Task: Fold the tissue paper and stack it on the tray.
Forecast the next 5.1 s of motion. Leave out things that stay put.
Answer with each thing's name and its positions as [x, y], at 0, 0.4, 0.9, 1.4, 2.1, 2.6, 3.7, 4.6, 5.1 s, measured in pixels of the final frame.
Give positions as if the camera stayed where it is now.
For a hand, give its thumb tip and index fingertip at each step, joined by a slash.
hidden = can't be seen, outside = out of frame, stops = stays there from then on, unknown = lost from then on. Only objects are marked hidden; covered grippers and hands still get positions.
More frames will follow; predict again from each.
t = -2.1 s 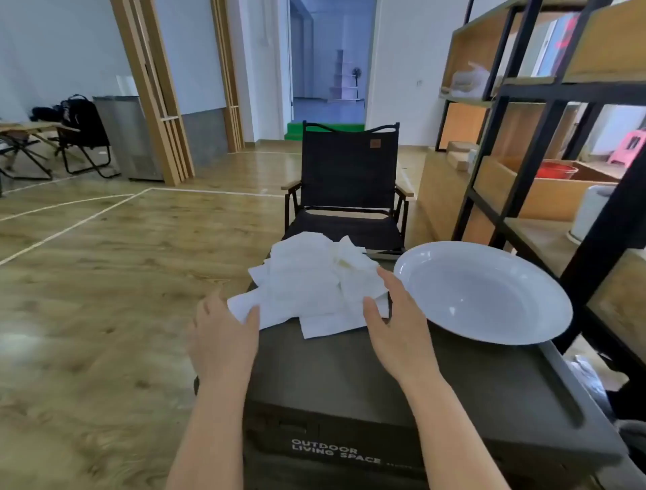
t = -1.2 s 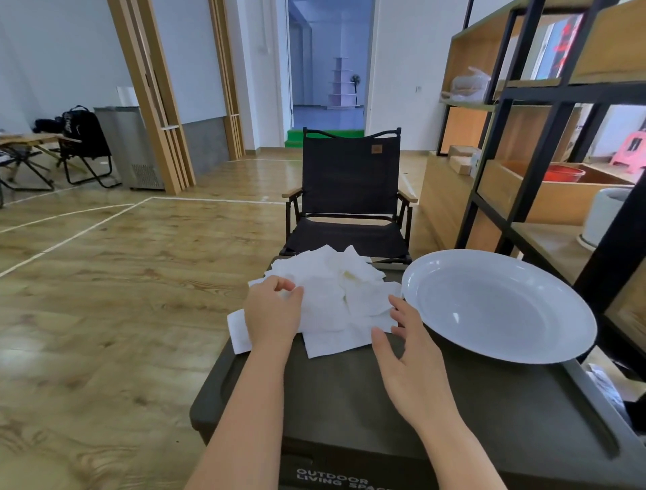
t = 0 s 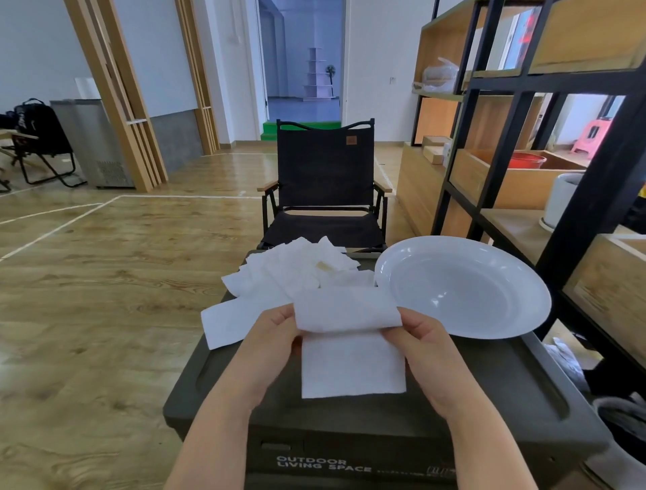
white tissue: [350, 341] [358, 353] [361, 356] [365, 380] [352, 381] [352, 381] hidden hidden hidden
white tissue: [234, 319] [234, 319] [234, 319] [234, 319] [238, 316] [341, 322] [360, 375] [362, 388] hidden
white tissue: [312, 331] [312, 331] [312, 331] [312, 331] [312, 331] [312, 331] [312, 331] [362, 328] [363, 366]
left hand: [310, 311]/[335, 314] [332, 309]/[333, 310] [334, 337]/[320, 321] [342, 367]/[324, 337] [208, 320]/[212, 324] [285, 306]/[313, 298] [325, 362]/[317, 380] [342, 323]/[335, 309] [329, 338]/[329, 352]
right hand: [375, 317]/[359, 313] [376, 314]/[365, 320] [390, 333]/[403, 362] [380, 358]/[404, 360] [372, 326]/[382, 342] [335, 337]/[336, 319] [385, 347]/[396, 355] [371, 329]/[367, 322] [387, 346]/[408, 374]

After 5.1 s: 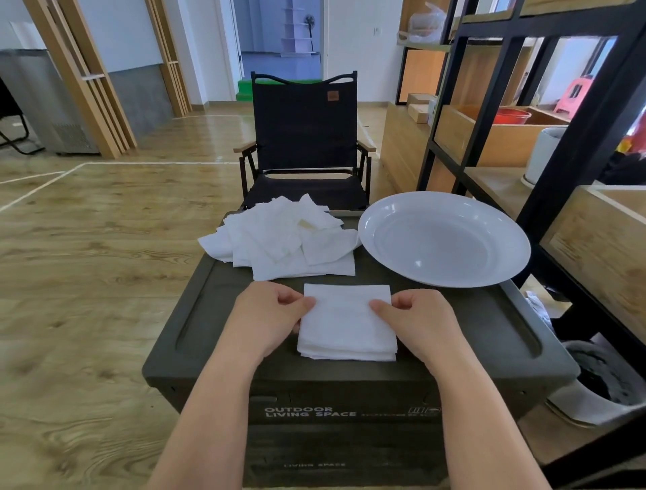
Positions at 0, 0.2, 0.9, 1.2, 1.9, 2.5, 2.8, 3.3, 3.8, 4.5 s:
white tissue: [346, 318] [347, 324] [344, 333] [344, 333] [344, 333] hidden hidden hidden hidden hidden
white tissue: [329, 245] [329, 245] [329, 245] [349, 238] [357, 293] [340, 324] [338, 328] [352, 328] stops
white tissue with yellowish stain: [310, 221] [310, 221] [310, 221] [310, 221] [310, 221] [310, 221] [310, 221] [324, 216] [335, 251] [341, 311]
left hand: [311, 293]/[312, 307] [313, 304]/[307, 320] [303, 261]/[294, 247] [353, 247]/[342, 237] [331, 283]/[330, 281] [307, 295]/[304, 304] [304, 303]/[292, 309] [309, 223]/[311, 200] [298, 231]/[295, 261] [303, 284]/[304, 294]
right hand: [371, 299]/[391, 324] [372, 306]/[386, 324] [364, 311]/[382, 312] [359, 302]/[382, 304] [377, 264]/[371, 269] [372, 303]/[377, 316] [372, 310]/[381, 311] [360, 288]/[381, 284] [355, 259]/[378, 230] [370, 291]/[373, 307]

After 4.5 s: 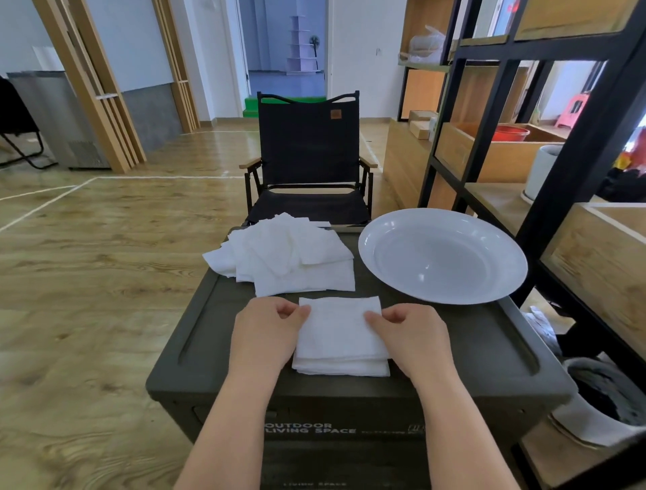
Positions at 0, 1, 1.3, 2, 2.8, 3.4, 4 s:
white tissue with yellowish stain: [340, 327] [336, 344] [336, 344] [336, 344] hidden hidden hidden
white tissue: [323, 245] [328, 244] [328, 237] [348, 295] [332, 336] [342, 345] [342, 345]
white tissue: hidden hidden hidden [285, 243] [285, 243] [294, 240] [325, 311]
left hand: [303, 300]/[304, 310] [306, 260]/[312, 243] [309, 238]/[312, 236] [306, 287]/[309, 289] [296, 328]/[292, 338] [278, 254]/[278, 251] [298, 279]/[302, 277]
right hand: [368, 308]/[371, 323] [362, 306]/[377, 306] [365, 302]/[381, 295] [367, 286]/[361, 294] [361, 322]/[371, 331] [370, 289]/[387, 273] [358, 286]/[359, 283]

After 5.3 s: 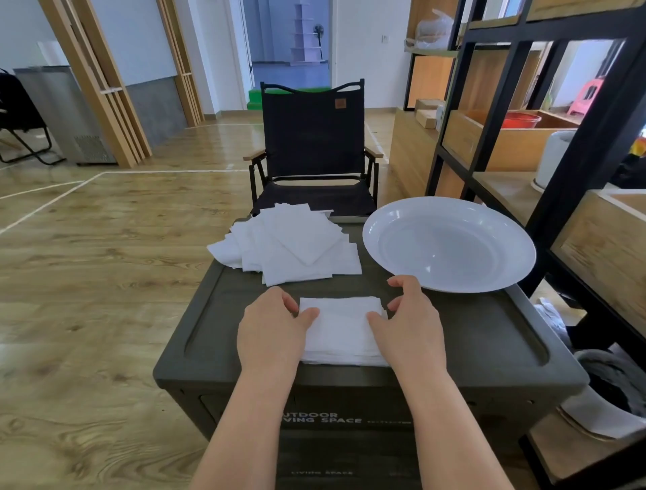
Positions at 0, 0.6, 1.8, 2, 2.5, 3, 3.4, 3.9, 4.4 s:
white tissue: [308, 235] [319, 225] [343, 325] [343, 328] stops
white tissue: hidden hidden [297, 230] [297, 230] [297, 230] [306, 225] [310, 224] [343, 266] [317, 260]
left hand: [310, 299]/[293, 306] [303, 232]/[300, 241] [308, 289]/[302, 295] [306, 293]/[300, 297] [301, 252]/[288, 244] [289, 230]/[267, 223] [292, 228]/[291, 233] [310, 238]/[315, 261] [295, 241]/[283, 257]
right hand: [372, 310]/[390, 277] [381, 282]/[404, 260] [370, 300]/[374, 305] [370, 307]/[380, 306] [379, 278]/[391, 272] [379, 278]/[390, 272] [378, 278]/[389, 269] [346, 276]/[352, 262] [376, 255]/[347, 277]

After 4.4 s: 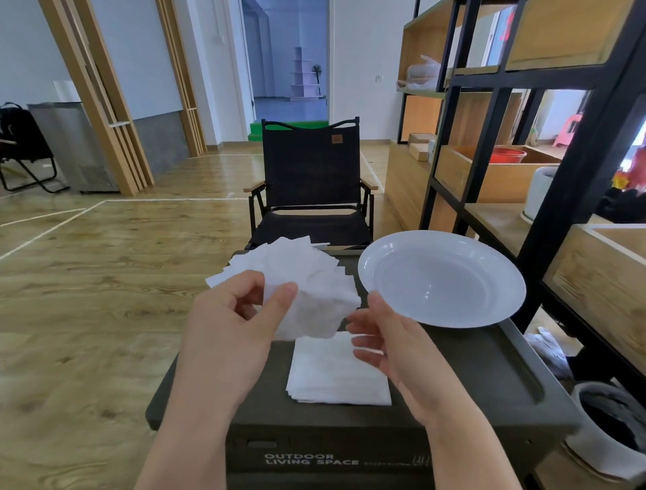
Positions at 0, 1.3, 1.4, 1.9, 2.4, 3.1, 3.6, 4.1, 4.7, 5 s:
white tissue: [312, 302] [333, 322] [329, 335] [339, 345] [339, 336] [328, 363] [332, 374] stops
white tissue: hidden hidden hidden hidden hidden [282, 292] [282, 292] [288, 291] [345, 320] [335, 321]
left hand: [291, 282]/[280, 296] [271, 295]/[306, 301] [279, 282]/[312, 306] [329, 303]/[327, 290] [313, 310]/[310, 335] [300, 346]/[291, 355] [270, 307]/[273, 306] [283, 312]/[275, 315] [335, 310]/[319, 288] [297, 304]/[304, 326]
right hand: [368, 295]/[342, 314] [379, 314]/[356, 310] [377, 309]/[359, 312] [366, 297]/[356, 300] [367, 307]/[365, 328] [360, 340]/[377, 353] [361, 313]/[365, 318] [364, 313]/[364, 315] [355, 300]/[357, 301] [371, 311]/[366, 323]

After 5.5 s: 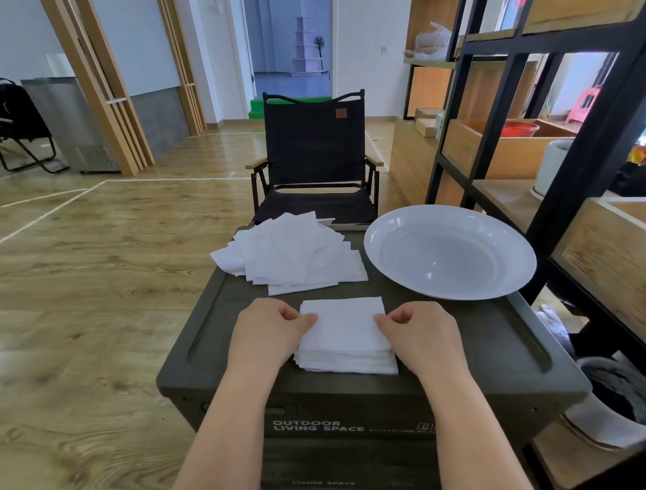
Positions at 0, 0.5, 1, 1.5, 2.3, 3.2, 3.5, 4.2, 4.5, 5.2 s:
white tissue: [298, 239] [298, 239] [309, 232] [316, 207] [344, 325] [351, 327] [353, 330] [353, 330] hidden hidden
white tissue: hidden hidden hidden hidden [286, 253] [286, 253] [292, 249] [351, 291] [348, 306] [349, 327]
left hand: [312, 308]/[302, 320] [316, 303]/[302, 329] [302, 241]/[283, 227] [291, 210]/[294, 214] [305, 283]/[310, 299] [316, 286]/[306, 291] [302, 264]/[294, 263] [324, 259]/[327, 256] [316, 270]/[319, 289] [316, 292]/[315, 300]
right hand: [381, 310]/[386, 328] [385, 307]/[388, 324] [388, 296]/[390, 293] [387, 280]/[397, 261] [379, 295]/[377, 302] [384, 308]/[398, 294] [378, 296]/[392, 279] [365, 278]/[354, 284] [375, 276]/[370, 303] [389, 302]/[394, 326]

